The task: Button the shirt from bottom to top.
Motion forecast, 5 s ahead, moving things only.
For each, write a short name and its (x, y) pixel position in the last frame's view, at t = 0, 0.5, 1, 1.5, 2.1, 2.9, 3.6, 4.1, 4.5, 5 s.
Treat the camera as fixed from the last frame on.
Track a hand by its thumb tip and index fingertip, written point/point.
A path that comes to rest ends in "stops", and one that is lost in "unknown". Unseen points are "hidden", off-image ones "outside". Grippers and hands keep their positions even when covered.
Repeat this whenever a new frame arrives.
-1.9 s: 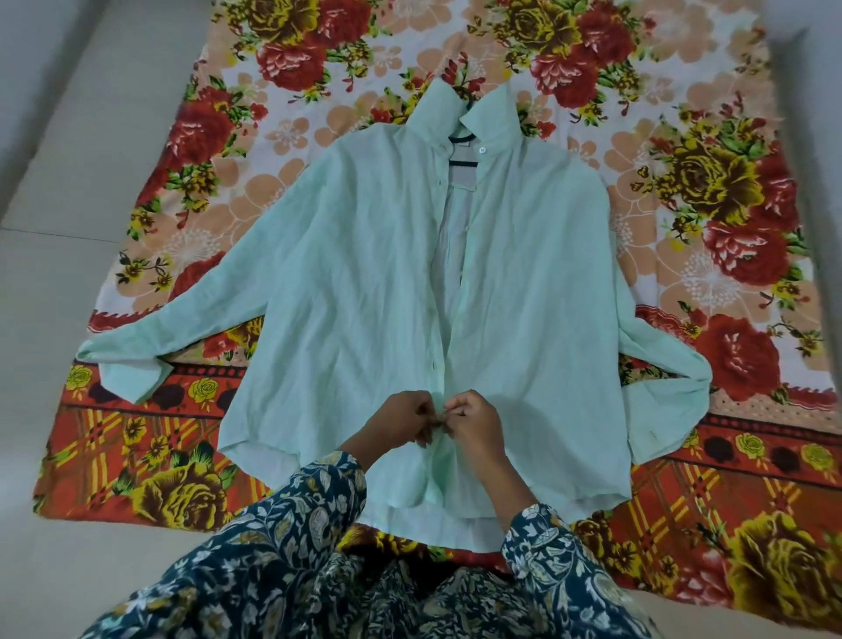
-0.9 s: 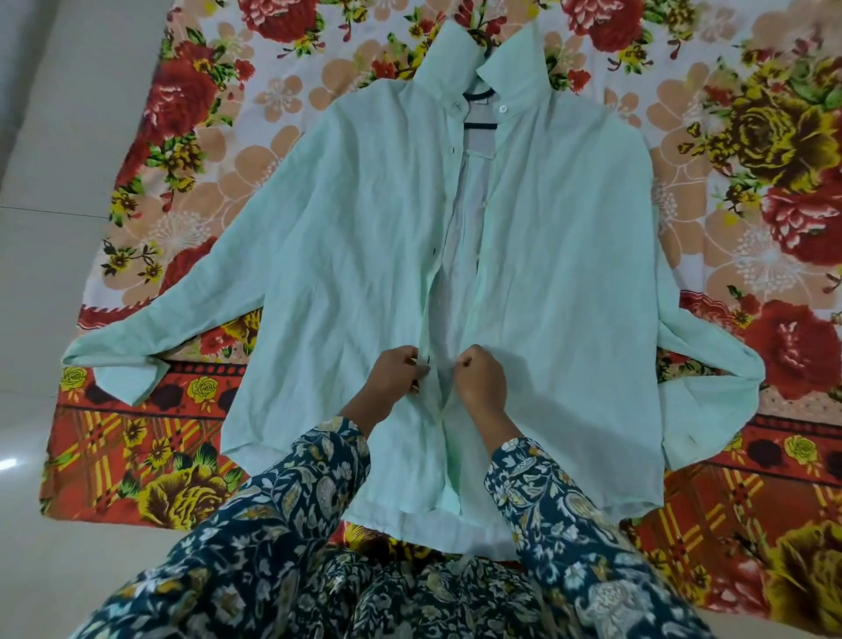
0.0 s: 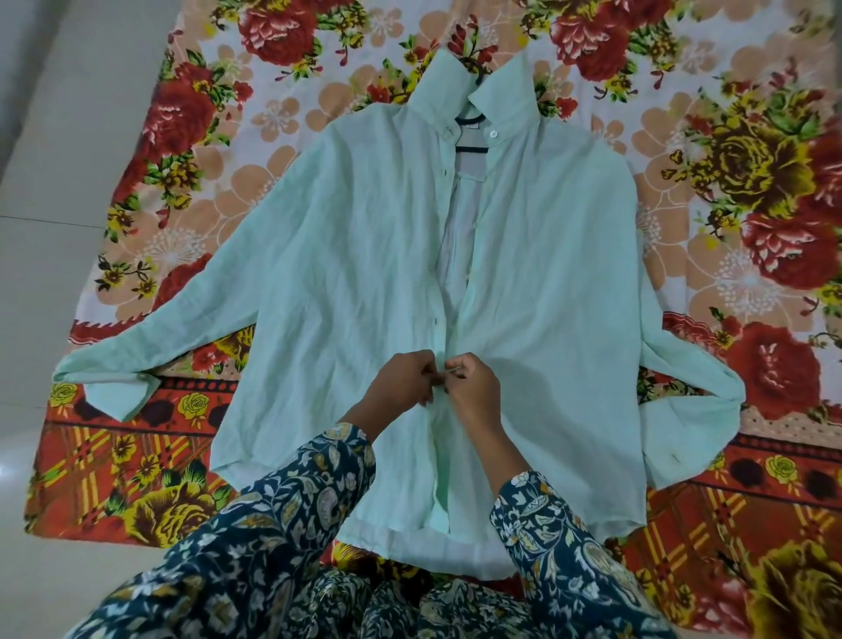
mint green shirt: (437, 316) (440, 314) (438, 303) (441, 304) (442, 302) (443, 306) (446, 305) (447, 304) (447, 307) (454, 312)
left hand: (429, 376)/(432, 383) (442, 313)/(433, 316) (426, 318)/(427, 318) (431, 326)/(448, 322) (439, 316)/(438, 321) (435, 263)/(438, 270) (434, 262)/(445, 252) (438, 253)/(449, 251) (450, 255)/(444, 252) (457, 217)/(444, 211)
right hand: (449, 375)/(444, 366) (467, 326)/(460, 327) (467, 319)/(454, 317) (449, 315)/(448, 307) (446, 312)/(449, 309) (464, 267)/(460, 269) (452, 257)/(455, 249) (456, 256)/(457, 244) (454, 258)/(459, 251) (475, 216)/(468, 215)

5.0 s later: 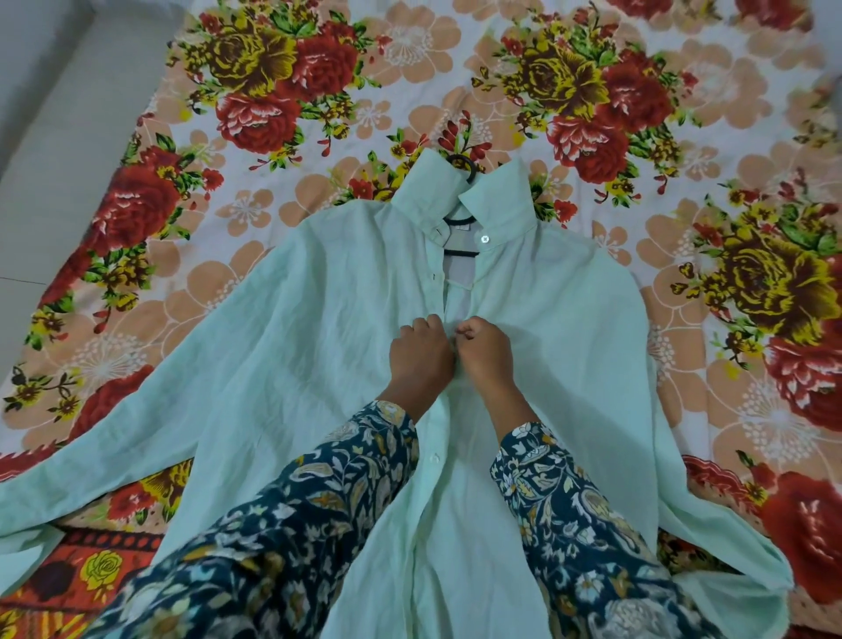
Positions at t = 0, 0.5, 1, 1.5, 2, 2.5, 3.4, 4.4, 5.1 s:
mint green shirt: (437, 448) (435, 442) (427, 444) (430, 443) (439, 437) (436, 430) (439, 428) (440, 397) (439, 395)
left hand: (442, 334)/(429, 323) (436, 317)/(425, 323) (424, 324)/(441, 320) (439, 320)/(436, 324) (446, 270)/(436, 261) (440, 256)/(443, 259) (452, 262)/(446, 260) (449, 215)/(449, 216) (448, 209)/(451, 209)
right hand: (463, 334)/(456, 329) (458, 325)/(456, 320) (449, 314)/(448, 309) (463, 322)/(455, 313) (468, 277)/(464, 274) (451, 259)/(453, 264) (468, 264)/(460, 257) (473, 223)/(474, 219) (466, 219)/(463, 217)

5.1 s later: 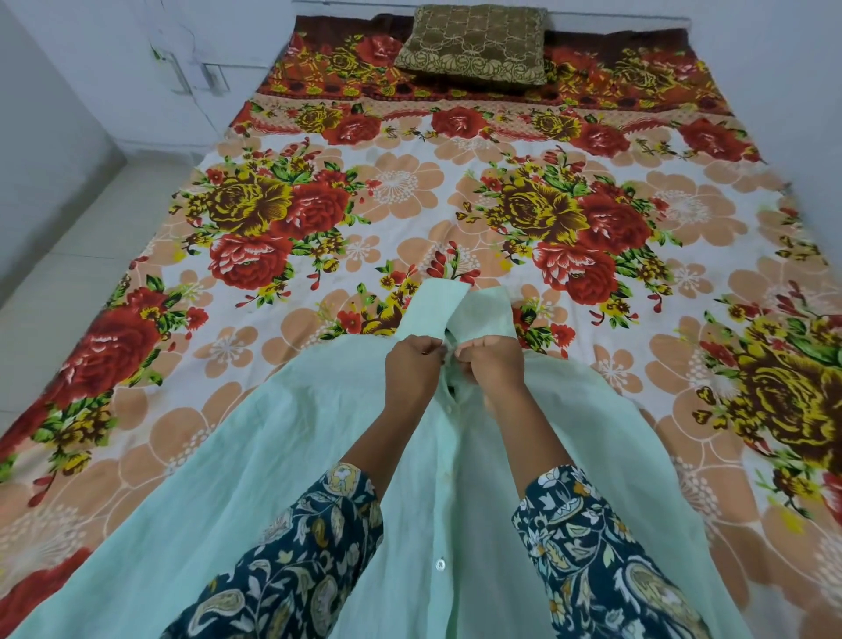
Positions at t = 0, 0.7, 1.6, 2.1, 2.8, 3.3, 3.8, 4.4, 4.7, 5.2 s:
mint green shirt: (442, 560) (442, 560) (440, 563) (440, 564) (442, 561) outside outside outside outside outside
left hand: (439, 347)/(443, 344) (448, 352)/(454, 359) (437, 358)/(447, 359) (446, 360)/(449, 366) (445, 353)/(448, 364) (425, 447)/(450, 458) outside outside outside outside
right hand: (460, 355)/(456, 355) (457, 358)/(454, 356) (456, 356)/(454, 352) (459, 359)/(457, 359) (477, 359)/(469, 356) (505, 491)/(491, 497) outside outside outside outside

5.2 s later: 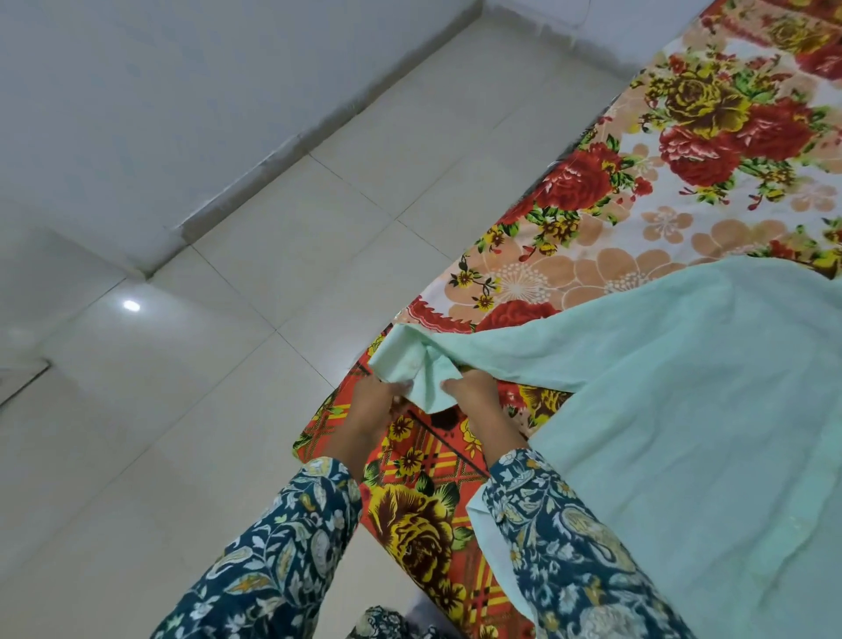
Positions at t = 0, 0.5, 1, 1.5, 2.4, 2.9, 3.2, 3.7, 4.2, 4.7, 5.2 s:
mint green shirt: (770, 507) (795, 510) (813, 506) (827, 519) (821, 533) (825, 540) (811, 532) (811, 535) (812, 532) (814, 534) (822, 542)
left hand: (412, 390)/(405, 377) (462, 434)/(463, 432) (442, 432)/(422, 419) (473, 441)/(458, 433) (483, 433)/(476, 425) (482, 435)/(483, 437) (479, 410)/(490, 434) (479, 424)/(479, 427) (471, 420)/(462, 444) (483, 429)/(487, 427) (489, 440)/(492, 429)
right hand: (443, 385)/(446, 386) (469, 404)/(461, 391) (475, 435)/(482, 438) (489, 430)/(490, 416) (504, 425)/(503, 437) (506, 438)/(506, 439) (491, 437)/(499, 443) (494, 425)/(498, 424) (489, 428)/(488, 422) (503, 426)/(491, 423) (507, 425)/(504, 432)

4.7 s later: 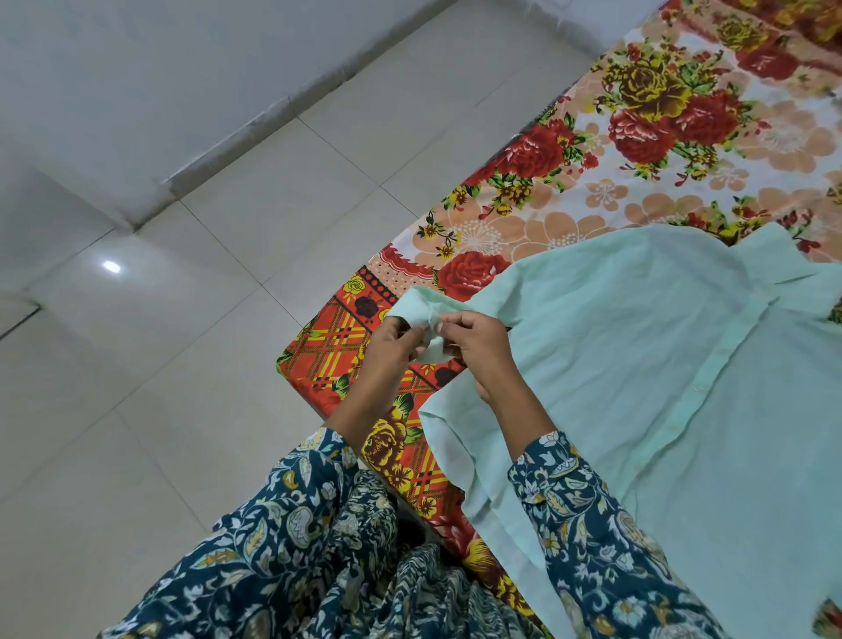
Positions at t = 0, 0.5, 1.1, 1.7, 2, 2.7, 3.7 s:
left hand: (425, 326)/(427, 325) (429, 334)/(430, 324) (430, 330)/(435, 320) (424, 339)/(432, 330) (441, 311)/(432, 319) (432, 321)/(432, 324) (422, 329)/(410, 316)
right hand: (440, 325)/(432, 324) (441, 321)/(437, 323) (449, 323)/(447, 327) (440, 331)/(446, 334) (443, 323)/(445, 326) (441, 326)/(446, 323) (445, 335)/(443, 333)

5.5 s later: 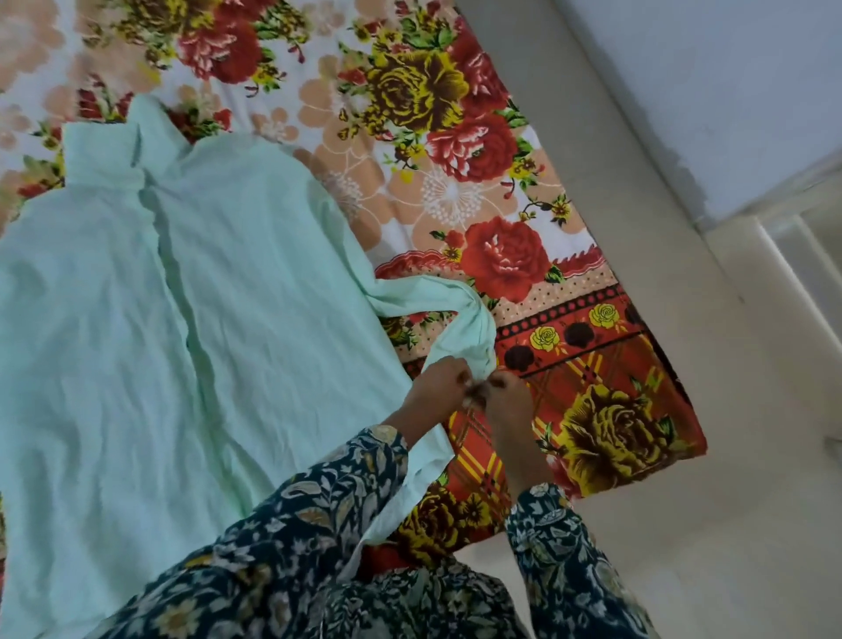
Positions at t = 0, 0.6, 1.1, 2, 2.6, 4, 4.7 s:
mint green shirt: (195, 356) (197, 372) (184, 389) (177, 404) (177, 406) (173, 417) (182, 397)
left hand: (462, 381)/(461, 382) (464, 370)/(472, 380) (458, 366)/(463, 371) (480, 385)/(476, 396) (456, 374)/(465, 376) (472, 395)/(479, 403) (428, 388)/(447, 386)
right hand: (474, 383)/(474, 383) (486, 366)/(484, 362) (465, 373)/(474, 380) (499, 386)/(484, 378) (477, 379)/(478, 369) (478, 402)/(490, 395) (490, 398)/(493, 385)

